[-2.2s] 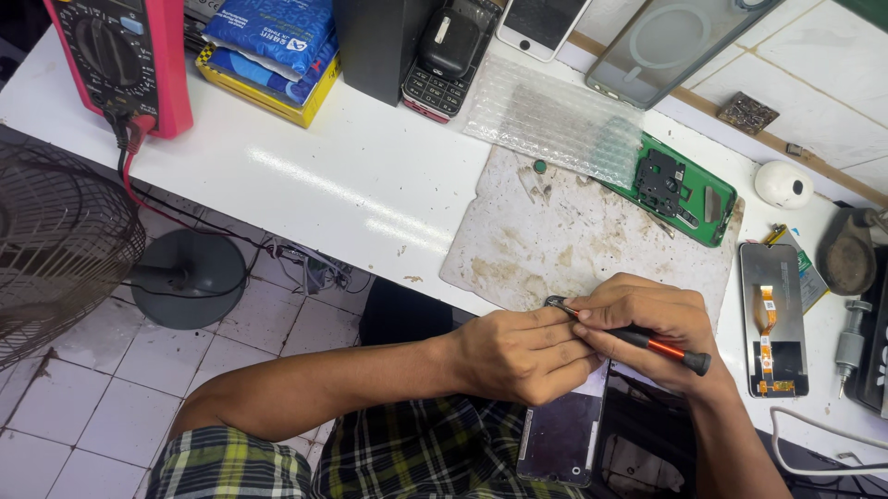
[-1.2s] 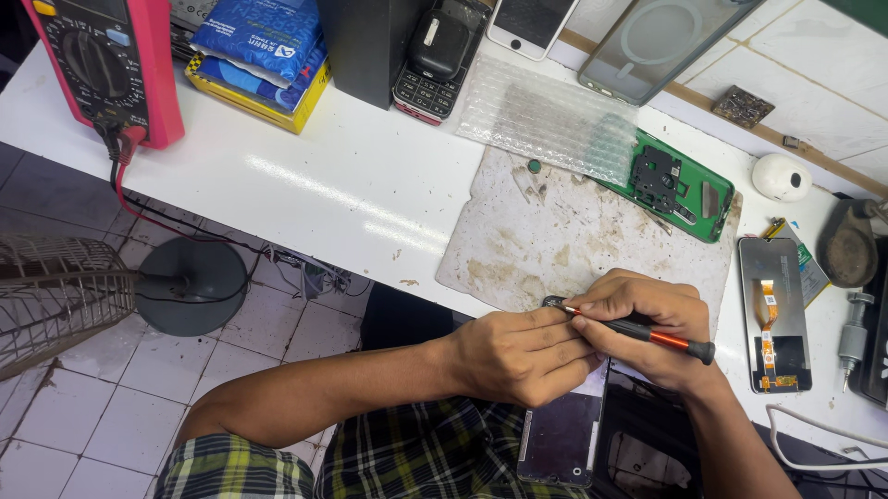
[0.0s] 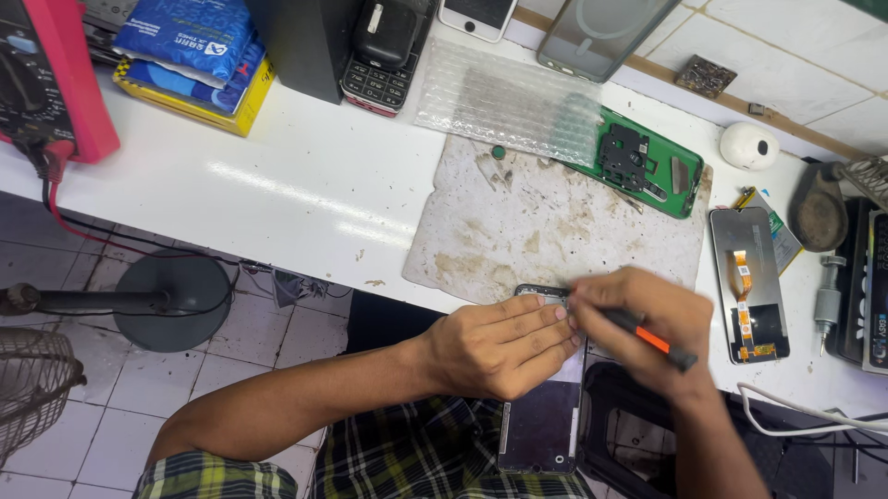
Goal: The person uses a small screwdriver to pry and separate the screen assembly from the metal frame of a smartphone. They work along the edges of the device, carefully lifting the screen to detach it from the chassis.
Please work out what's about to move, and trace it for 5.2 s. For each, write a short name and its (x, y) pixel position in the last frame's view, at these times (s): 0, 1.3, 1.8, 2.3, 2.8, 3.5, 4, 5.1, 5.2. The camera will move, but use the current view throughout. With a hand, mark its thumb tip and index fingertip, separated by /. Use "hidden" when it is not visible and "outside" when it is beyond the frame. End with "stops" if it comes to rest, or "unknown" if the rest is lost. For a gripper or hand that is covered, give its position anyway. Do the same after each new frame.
smartphone metal frame: (545, 384) (546, 386) (553, 385) (550, 385) (595, 439) (561, 460) (536, 394) (499, 358) (500, 359)
small black and orange screwdriver: (638, 330) (675, 331) (673, 301) (676, 408) (728, 442) (690, 436) (677, 395) (619, 395) (621, 398)
left hand: (570, 347)/(568, 337) (569, 352)/(568, 342) (575, 350)/(569, 341) (572, 349)/(568, 340) (584, 411)/(610, 395) (550, 463)/(593, 472) (465, 326)/(492, 269) (484, 419)/(489, 312) (486, 423)/(488, 317)
right hand: (582, 307)/(590, 296) (613, 323)/(628, 321) (613, 305)/(642, 309) (621, 402)/(632, 399) (692, 409)/(692, 407) (711, 433)/(657, 393) (639, 363)/(637, 350) (585, 350)/(602, 366) (586, 348)/(604, 366)

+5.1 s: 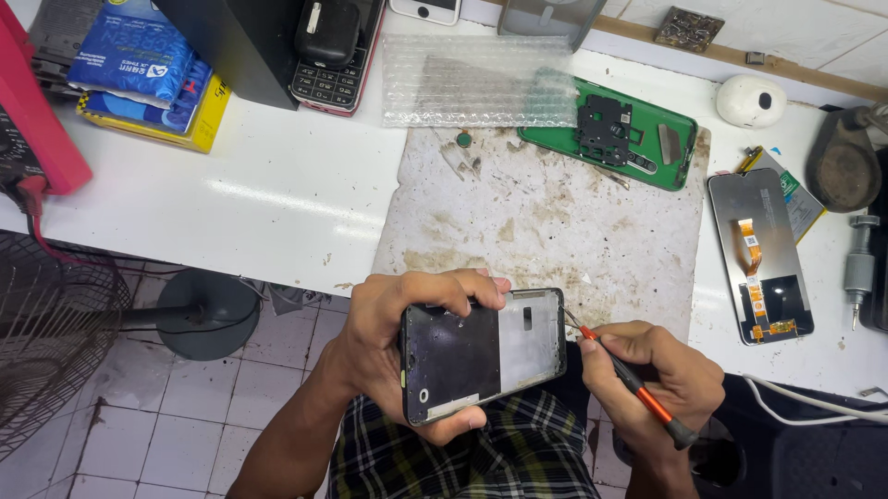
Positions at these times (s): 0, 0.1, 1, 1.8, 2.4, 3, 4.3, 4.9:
smartphone metal frame: (486, 352) (487, 353) (489, 359) (478, 294) (514, 397) (494, 217) (521, 304) (526, 308)
small black and orange screwdriver: (631, 381) (633, 385) (619, 401) (660, 362) (670, 371) (673, 364) (696, 383) (691, 395)
left hand: (476, 414)/(470, 305) (478, 418)/(469, 310) (485, 427)/(466, 323) (449, 333)/(460, 222) (444, 453)/(509, 270) (456, 274)/(505, 131) (480, 348)/(547, 267) (537, 327)/(584, 300)
right hand: (592, 336)/(611, 352) (594, 334)/(614, 352) (585, 336)/(606, 362) (609, 327)/(623, 325) (627, 336)/(648, 320) (632, 329)/(651, 319) (651, 351)/(674, 337) (649, 356)/(672, 341)

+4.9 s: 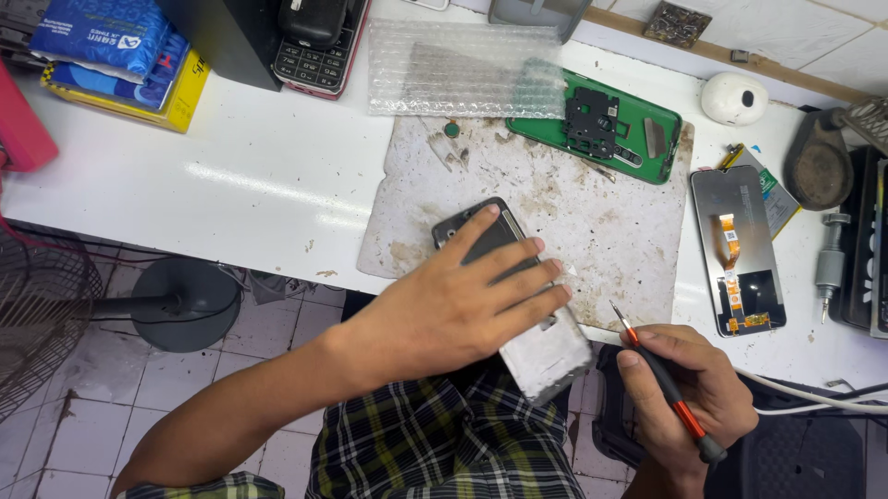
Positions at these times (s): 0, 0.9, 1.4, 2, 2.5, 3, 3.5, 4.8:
smartphone metal frame: (511, 299) (480, 225) (485, 222) (497, 260) (505, 259) (507, 259) (509, 256) (515, 254)
small black and orange screwdriver: (667, 385) (674, 380) (656, 342) (631, 394) (634, 403) (636, 399) (631, 392) (624, 340)
left hand: (521, 319)/(567, 292) (500, 392)/(538, 288) (547, 333)/(549, 296) (547, 339)/(552, 313) (558, 335)/(554, 317) (563, 334)/(554, 321) (563, 330)/(554, 316) (566, 318)/(565, 298)
right hand: (628, 347)/(650, 333) (636, 336)/(657, 331) (630, 304)/(643, 295) (605, 353)/(622, 350) (605, 348)/(621, 353) (616, 341)/(630, 353) (611, 342)/(626, 356) (608, 303)/(630, 326)

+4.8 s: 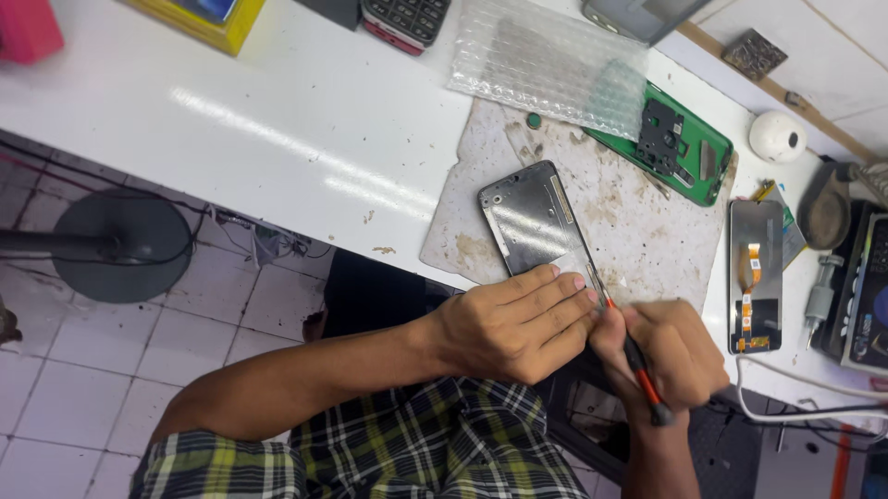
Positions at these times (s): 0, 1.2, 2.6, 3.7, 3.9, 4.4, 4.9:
smartphone metal frame: (544, 255) (550, 256) (550, 255) (554, 258) (552, 258) (556, 259) (569, 272)
small black and orange screwdriver: (630, 349) (629, 305) (635, 242) (663, 374) (628, 345) (677, 371) (773, 405)
left hand: (588, 324)/(588, 304) (584, 326)/(584, 308) (582, 318)/(589, 305) (582, 327)/(591, 312) (581, 322)/(584, 306) (584, 324)/(590, 310) (594, 343)/(616, 325)
right hand: (620, 313)/(637, 337) (610, 267)/(627, 289) (589, 224)/(640, 226) (658, 348)/(655, 330) (616, 318)/(629, 319) (640, 300)/(648, 307) (752, 368)/(746, 393)

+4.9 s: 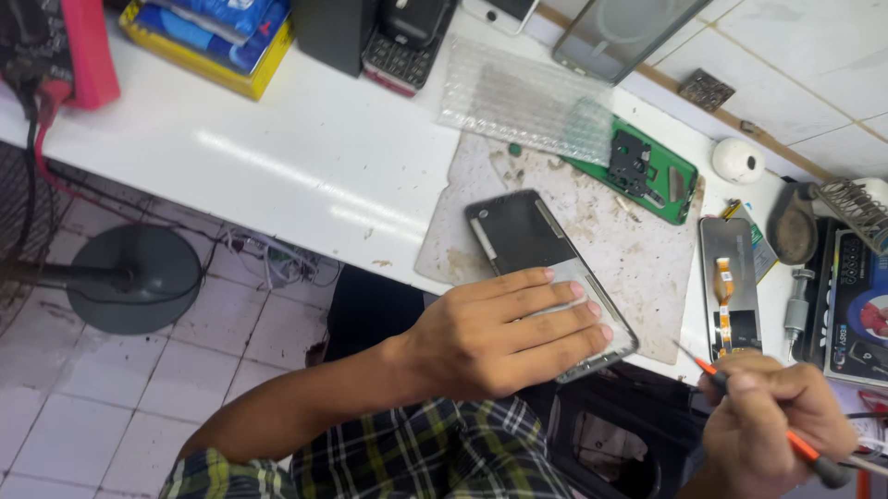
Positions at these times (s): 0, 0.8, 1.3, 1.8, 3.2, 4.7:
smartphone metal frame: (551, 284) (614, 206) (545, 295) (550, 331) (562, 334) (598, 382)
small black and orange screwdriver: (763, 416) (680, 411) (628, 398) (640, 401) (618, 351) (695, 327)
left hand: (577, 350)/(596, 332) (636, 267)/(686, 251) (545, 345)/(573, 315) (558, 393)/(579, 367) (574, 333)/(562, 324) (583, 434)/(614, 422)
right hand: (740, 379)/(737, 406) (677, 381)/(673, 394) (608, 369)/(621, 357) (616, 369)/(629, 354) (590, 310)/(601, 298) (678, 319)/(670, 295)

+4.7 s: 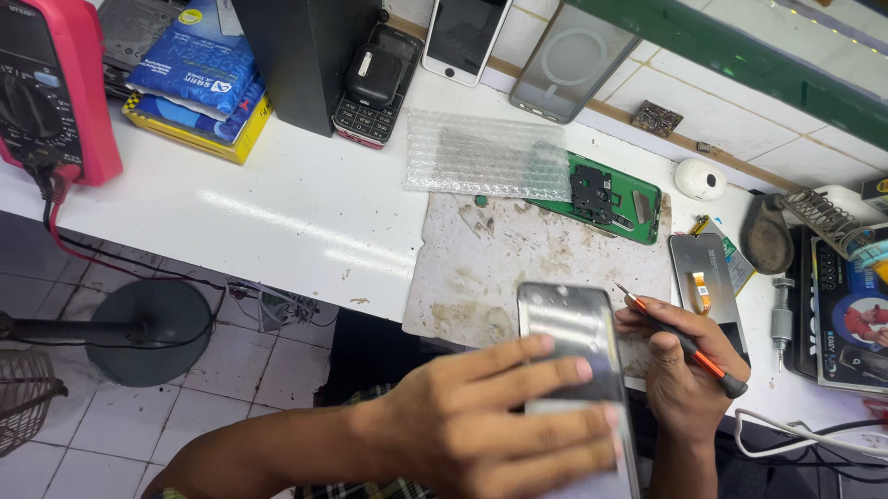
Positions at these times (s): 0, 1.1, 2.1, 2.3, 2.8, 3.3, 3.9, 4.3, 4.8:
smartphone metal frame: (576, 402) (513, 358) (544, 409) (544, 411) (543, 410) (532, 409) (530, 403) stops
small black and orange screwdriver: (683, 341) (665, 379) (615, 411) (616, 414) (610, 405) (623, 401) (622, 379) (627, 382) (634, 410)
left hand: (563, 455)/(594, 441) (505, 369)/(545, 353) (550, 414)/(556, 370) (551, 415)/(558, 371) (550, 413)/(550, 370) (548, 414)/(561, 384) (546, 408)/(559, 382) stops
right hand: (665, 335)/(656, 311) (646, 335)/(645, 336) (582, 359)/(599, 363) (582, 361)/(600, 368) (580, 347)/(596, 365) (583, 344)/(602, 361) (576, 346)/(591, 351) (577, 342)/(593, 347) (598, 349)/(613, 372)

